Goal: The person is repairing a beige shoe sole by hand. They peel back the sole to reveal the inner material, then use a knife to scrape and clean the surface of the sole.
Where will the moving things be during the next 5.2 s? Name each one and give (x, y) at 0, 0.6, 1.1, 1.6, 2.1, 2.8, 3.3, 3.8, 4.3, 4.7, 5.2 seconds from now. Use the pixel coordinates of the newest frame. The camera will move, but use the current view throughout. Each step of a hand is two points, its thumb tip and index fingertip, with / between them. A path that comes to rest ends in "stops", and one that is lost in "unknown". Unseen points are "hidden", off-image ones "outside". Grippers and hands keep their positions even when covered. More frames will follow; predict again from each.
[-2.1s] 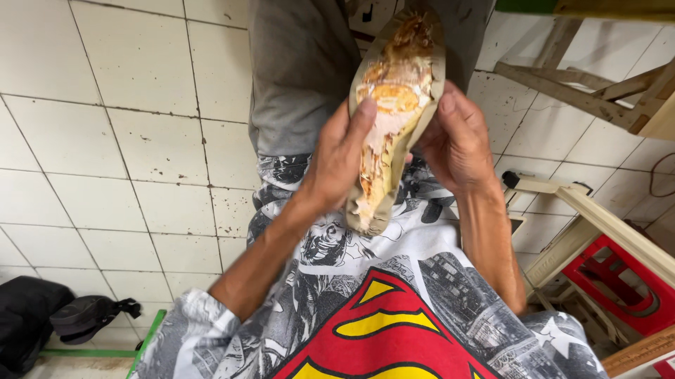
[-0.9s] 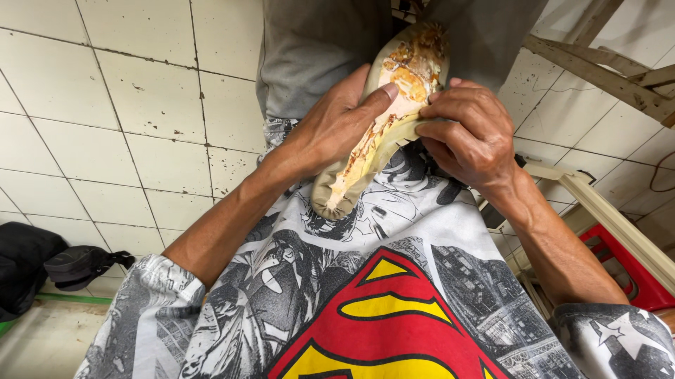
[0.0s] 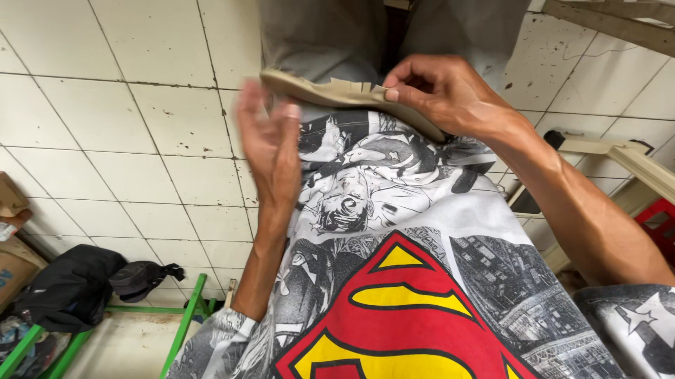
beige shoe sole: (353, 97) (372, 99) (374, 106) (380, 124) (387, 124) (393, 128) (383, 130) (371, 132) (367, 133) (373, 140) (365, 142)
left hand: (294, 109)/(249, 80) (370, 108)/(361, 105) (377, 107)/(366, 113) (381, 127)/(374, 134) (377, 128)/(385, 132) (382, 127)/(390, 130) (373, 123)/(384, 121) (373, 139)/(357, 142) (360, 138)/(358, 137) (364, 146)/(362, 146) (361, 143)/(364, 142)
right hand: (386, 93)/(386, 91) (382, 90)/(373, 83) (380, 99)/(382, 101) (391, 117)/(394, 121) (399, 117)/(400, 122) (402, 139)/(400, 115) (396, 133)/(392, 121) (386, 131)/(391, 126) (373, 125)/(378, 131) (382, 139)/(386, 138) (375, 132)/(376, 133)

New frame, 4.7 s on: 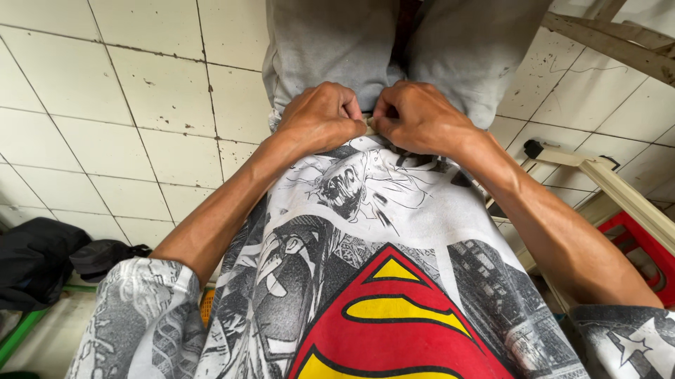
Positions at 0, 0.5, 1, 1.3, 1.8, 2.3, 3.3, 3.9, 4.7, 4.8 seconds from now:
beige shoe sole: (369, 124) (361, 125) (359, 123) (357, 122) (355, 119) (352, 120) (344, 122) (345, 121) (352, 59) (373, 51)
left hand: (360, 129)/(358, 129) (357, 126)/(360, 125) (351, 115)/(361, 118) (344, 110)/(357, 115) (346, 124)/(348, 113) (343, 124)/(342, 111) (310, 120)/(323, 126) (301, 116)/(313, 127) (315, 48)/outside (312, 46)/outside
right hand: (378, 125)/(381, 125) (373, 116)/(373, 118) (377, 120)/(370, 114) (375, 122)/(367, 117) (375, 119)/(367, 114) (375, 125)/(355, 115) (382, 128)/(355, 120) (377, 126)/(355, 120) (356, 166)/(375, 124) (357, 169)/(377, 118)

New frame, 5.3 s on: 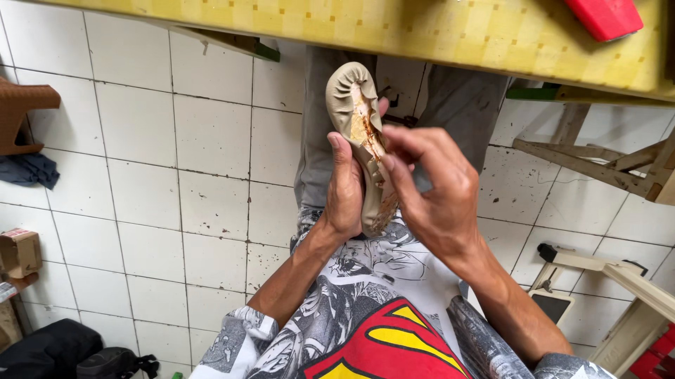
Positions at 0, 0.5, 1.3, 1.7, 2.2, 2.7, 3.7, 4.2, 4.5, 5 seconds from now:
beige shoe sole: (365, 147) (364, 122) (360, 108) (376, 166) (403, 170) (421, 149) (420, 147) (430, 139) stops
orange-handled knife: hidden hidden hidden hidden hidden outside outside outside (644, 100) (527, 196)
left hand: (330, 136)/(385, 104) (352, 130)/(382, 108) (350, 128)/(352, 83) (350, 142)/(405, 176) (378, 144)/(434, 176) (412, 100)/(461, 146) (412, 98)/(462, 127) (413, 99)/(462, 123) (422, 107)/(459, 115) (414, 110)/(467, 117)
right hand: (385, 155)/(388, 132) (376, 134)/(392, 89) (373, 107)/(380, 90) (419, 129)/(414, 121) (591, 125)/(599, 116) outside outside unknown

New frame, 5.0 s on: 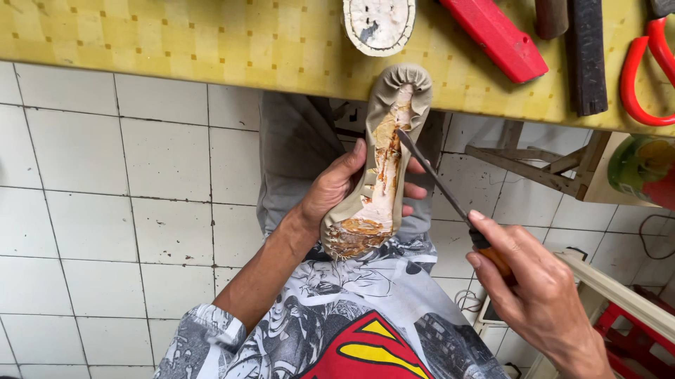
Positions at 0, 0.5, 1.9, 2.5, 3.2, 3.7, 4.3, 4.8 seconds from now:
beige shoe sole: (382, 166) (384, 164) (399, 158) (395, 155) (405, 157) (402, 156) (407, 156) (389, 189)
orange-handled knife: (467, 223) (441, 227) (411, 214) (424, 229) (407, 221) (418, 232) (405, 219) outside
left hand: (361, 143)/(411, 147) (363, 144)/(411, 147) (377, 143)/(413, 151) (376, 141)/(414, 153) (385, 147)/(415, 143) (381, 146)/(412, 143) (387, 146)/(414, 138) (377, 180)/(401, 164)
right hand: (474, 260)/(473, 215) (455, 263)/(445, 216) (406, 242)/(418, 217) (436, 258)/(428, 218) (403, 250)/(413, 221) (427, 262)/(422, 221) (403, 250)/(413, 216) (655, 174)/outside

